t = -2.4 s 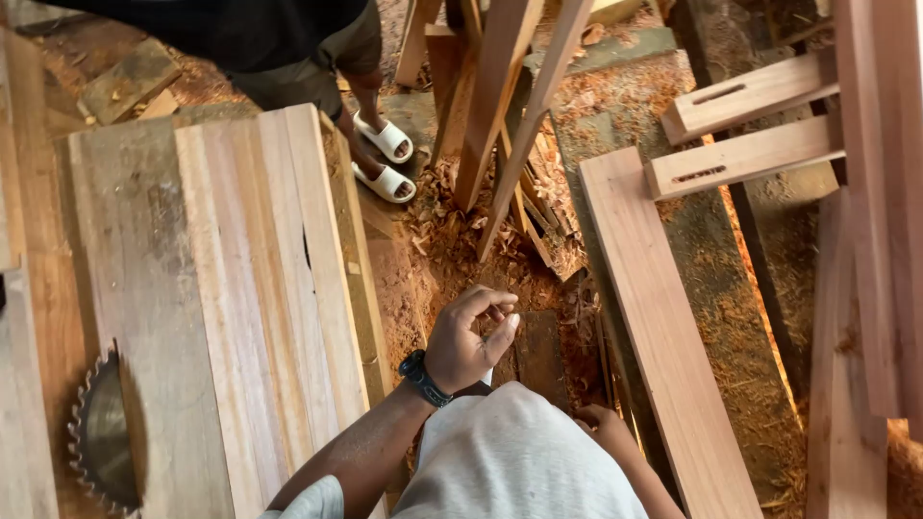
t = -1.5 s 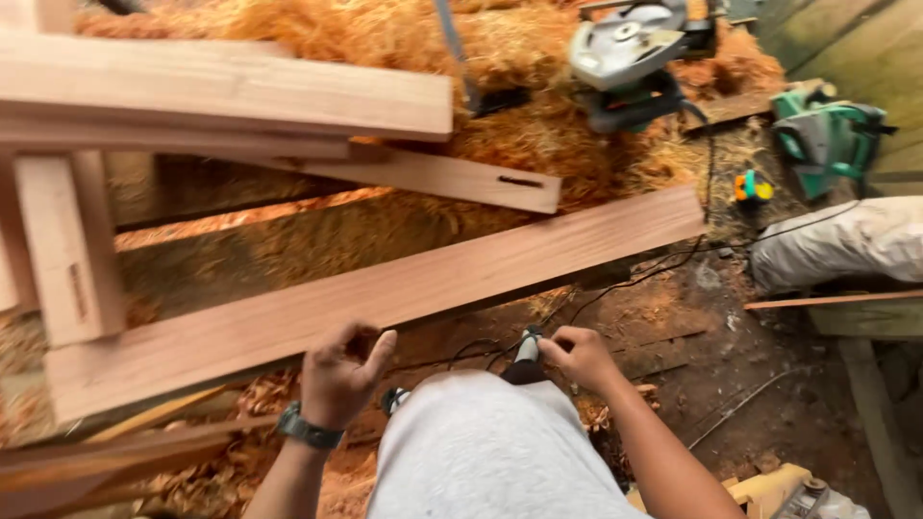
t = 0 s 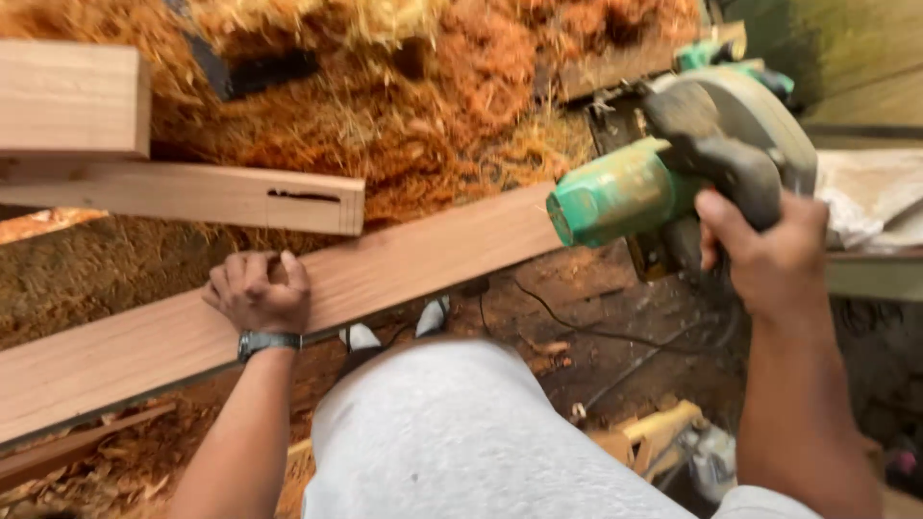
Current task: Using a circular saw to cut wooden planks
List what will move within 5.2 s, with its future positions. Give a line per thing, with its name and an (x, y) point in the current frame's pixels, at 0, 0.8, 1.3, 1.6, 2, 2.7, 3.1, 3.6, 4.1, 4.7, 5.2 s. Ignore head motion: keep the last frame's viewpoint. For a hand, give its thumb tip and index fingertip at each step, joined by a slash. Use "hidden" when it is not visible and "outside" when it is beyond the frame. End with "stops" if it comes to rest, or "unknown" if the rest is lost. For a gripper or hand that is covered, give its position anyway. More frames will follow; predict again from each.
green circular saw: (692, 176) (538, 335) (523, 290) (523, 271) (528, 263) (525, 260) (527, 261) (527, 259) (524, 256) stops
long plain wooden plank: (267, 306) (275, 307) (310, 301) (318, 304) (330, 306) stops
left hand: (286, 261)/(274, 262) (441, 277)/(428, 232) (501, 267)/(467, 197) (499, 239)/(460, 212) (508, 242)/(458, 212) (506, 237)/(455, 211) (505, 236)/(457, 209) (504, 236)/(457, 211) stops
right hand: (702, 192)/(708, 240) (566, 376)/(564, 373) (577, 354)/(573, 360) (579, 347)/(580, 355) (575, 343)/(577, 350) (571, 337)/(571, 353) (572, 340)/(575, 351) (573, 338)/(576, 351) (570, 335)/(573, 346) stops

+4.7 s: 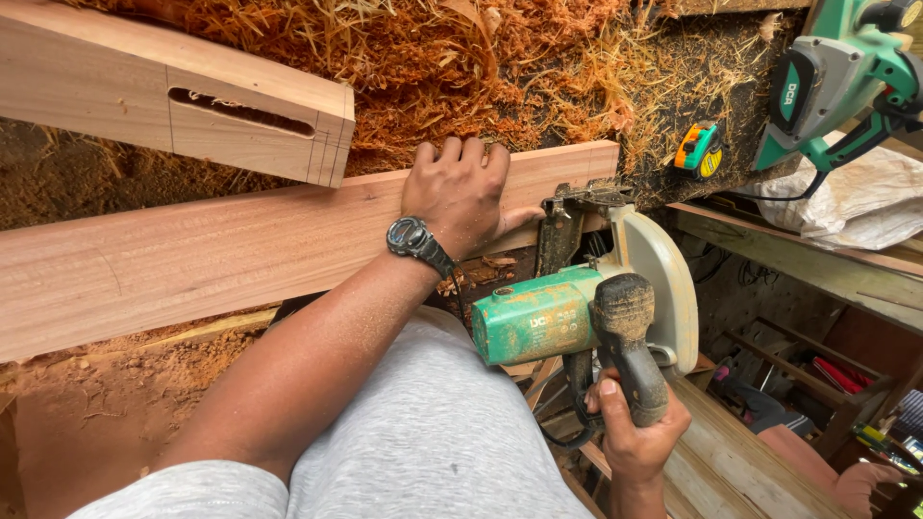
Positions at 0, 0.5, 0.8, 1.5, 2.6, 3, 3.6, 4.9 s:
green circular saw: (598, 303) (599, 301) (599, 298) (602, 291) (600, 277) (602, 269) (607, 258) (612, 237)
long plain wooden plank: (277, 244) (275, 246) (273, 246) (271, 245) (277, 248) (269, 245) (251, 238) (237, 238)
left hand: (546, 216)/(493, 167) (546, 213)/(496, 164) (547, 210)/(492, 170) (544, 206)/(493, 168) (493, 173)/(493, 173) (497, 175)/(496, 169) (524, 248)/(524, 122) (504, 295)/(519, 124)
right hand: (608, 377)/(599, 386) (608, 375)/(603, 381) (609, 373)/(606, 376) (610, 367)/(604, 371) (613, 355)/(607, 362) (615, 348)/(610, 352) (621, 340)/(616, 341) (631, 319)/(627, 322)

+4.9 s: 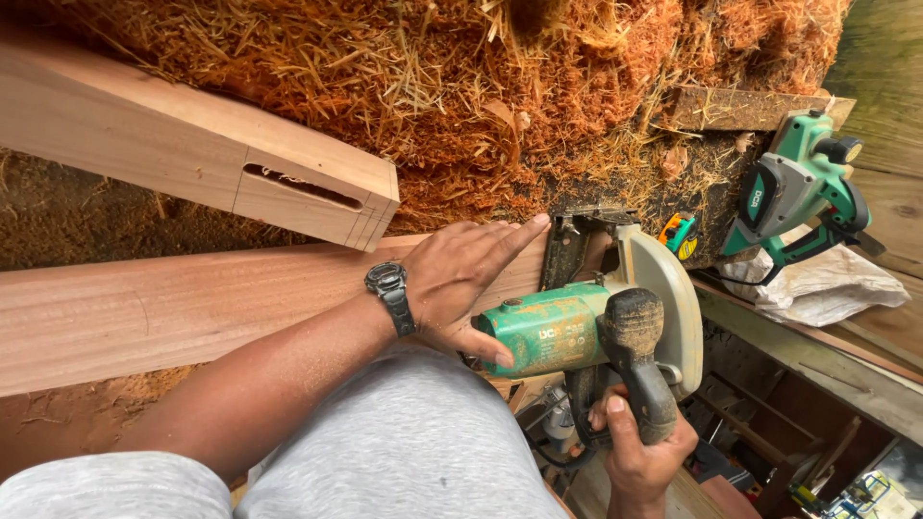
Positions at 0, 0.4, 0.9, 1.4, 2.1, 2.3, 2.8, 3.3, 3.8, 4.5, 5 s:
green circular saw: (603, 317) (604, 313) (607, 304) (609, 296) (614, 281) (617, 274) (718, 305) (665, 425) (570, 443) (548, 458) (579, 416)
long plain wooden plank: (274, 296) (272, 294) (272, 296) (267, 293) (262, 288) (260, 290) (269, 320) (295, 375) (165, 321) (250, 353) outside
left hand: (508, 367)/(538, 220) (508, 368)/(538, 220) (506, 369)/(537, 219) (507, 366)/(532, 212) (514, 351)/(518, 190) (514, 353)/(516, 186) (508, 328)/(512, 181) (412, 335)/(426, 314) (197, 299)/(93, 306) (160, 398)/(96, 463) outside/(6, 429)
right hand: (615, 396)/(610, 397) (617, 391)/(612, 393) (619, 384)/(614, 383) (622, 374)/(619, 376) (630, 359)/(628, 354) (634, 350)/(634, 335) (735, 422)/(751, 428) (668, 455)/(664, 465) (585, 449)/(576, 450) (555, 458)/(552, 468) (584, 413)/(583, 426)

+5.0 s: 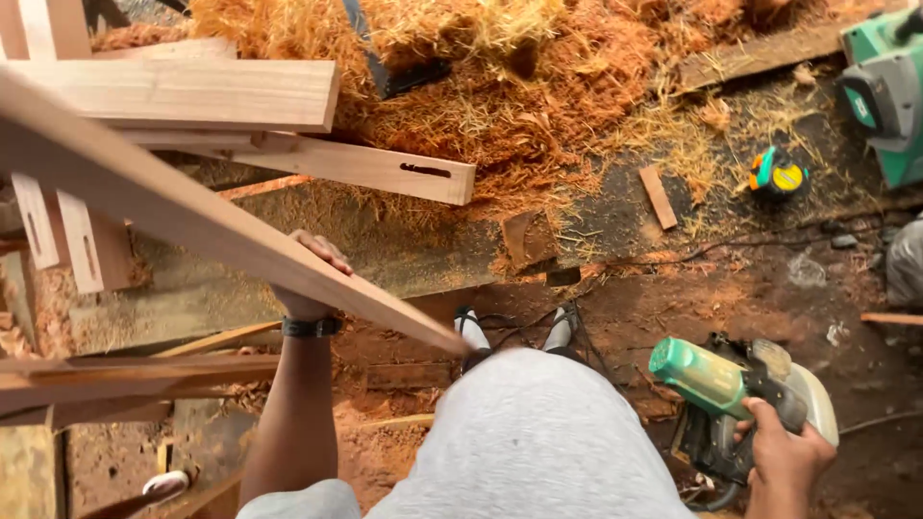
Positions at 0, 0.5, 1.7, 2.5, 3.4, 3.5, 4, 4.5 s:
green circular saw: (743, 401) (766, 400) (702, 332) (607, 290) (597, 276) stops
long plain wooden plank: (260, 248) (278, 287) (354, 271) (372, 249) (391, 246) (391, 244) stops
left hand: (268, 263)/(305, 235) (202, 307)/(248, 274) (295, 284)/(325, 308) (428, 208)/(409, 239) stops
right hand: (749, 396)/(755, 414) (778, 399)/(779, 408) (714, 379)/(712, 384) (619, 334)/(622, 334) (604, 323)/(608, 337) (605, 324)/(611, 333) (599, 317)/(603, 331) (600, 318)/(601, 332)

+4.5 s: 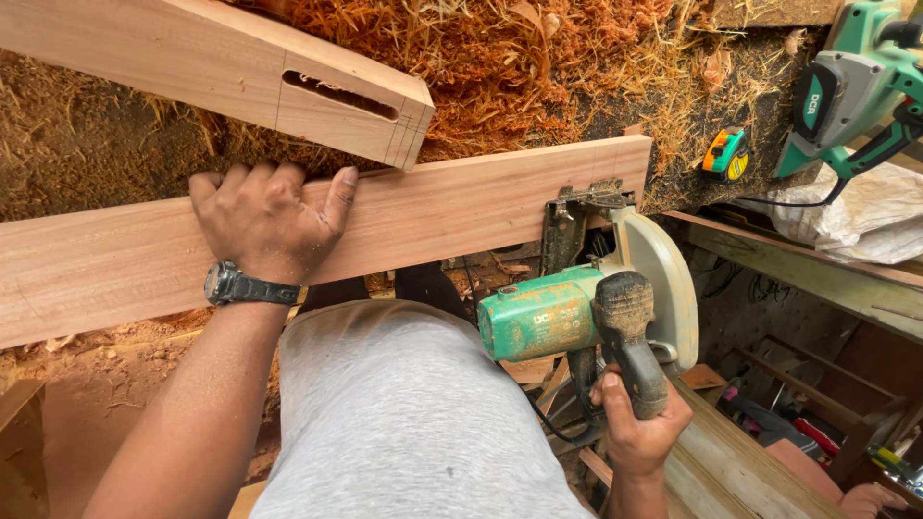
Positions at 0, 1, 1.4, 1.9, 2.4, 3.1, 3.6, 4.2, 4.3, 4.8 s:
green circular saw: (597, 300) (598, 295) (600, 289) (601, 283) (602, 280) (606, 267) (610, 256) (614, 246) (614, 245) (616, 236)
right hand: (610, 373)/(604, 383) (612, 367)/(606, 378) (612, 364)/(607, 375) (614, 358)/(610, 360) (615, 352)/(610, 358) (620, 341)/(613, 346) (623, 331)/(618, 335) (628, 320)/(624, 323) (628, 319)/(625, 323) (630, 309)/(626, 317)

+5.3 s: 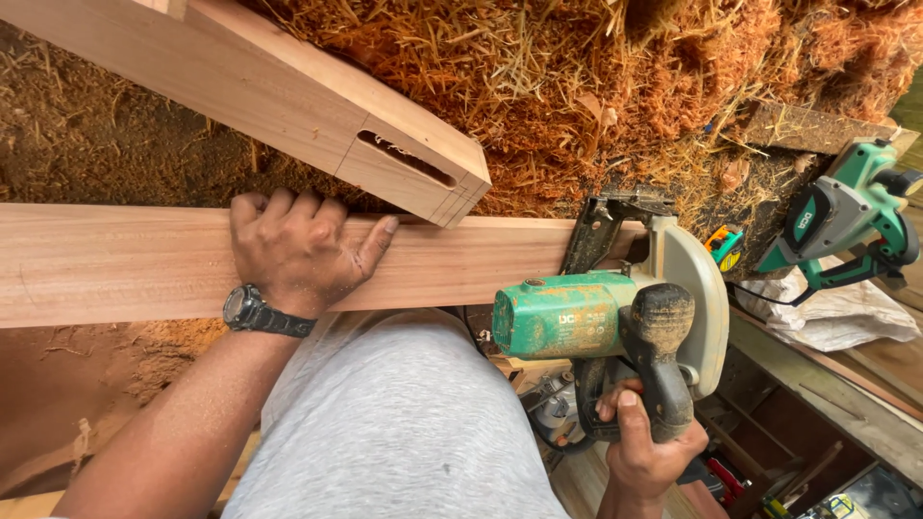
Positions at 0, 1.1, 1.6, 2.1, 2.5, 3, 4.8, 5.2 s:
green circular saw: (623, 307) (801, 266) outside (834, 24) (805, 64) (805, 64) hidden hidden
long plain wooden plank: (314, 262) (279, 276) (251, 281) (267, 291) (257, 287) (266, 347) (124, 361) outside
left hand: (394, 214)/(331, 238) (396, 223)/(333, 223) (397, 220)/(332, 228) (388, 219)/(326, 239) (325, 213)/(284, 192) (284, 351)/(222, 354) outside outside
right hand: (629, 391)/(622, 396) (811, 386)/(810, 383) (890, 98)/(887, 95) (876, 101)/(915, 53) (627, 298)/(627, 277) (599, 302)/(635, 255) unknown

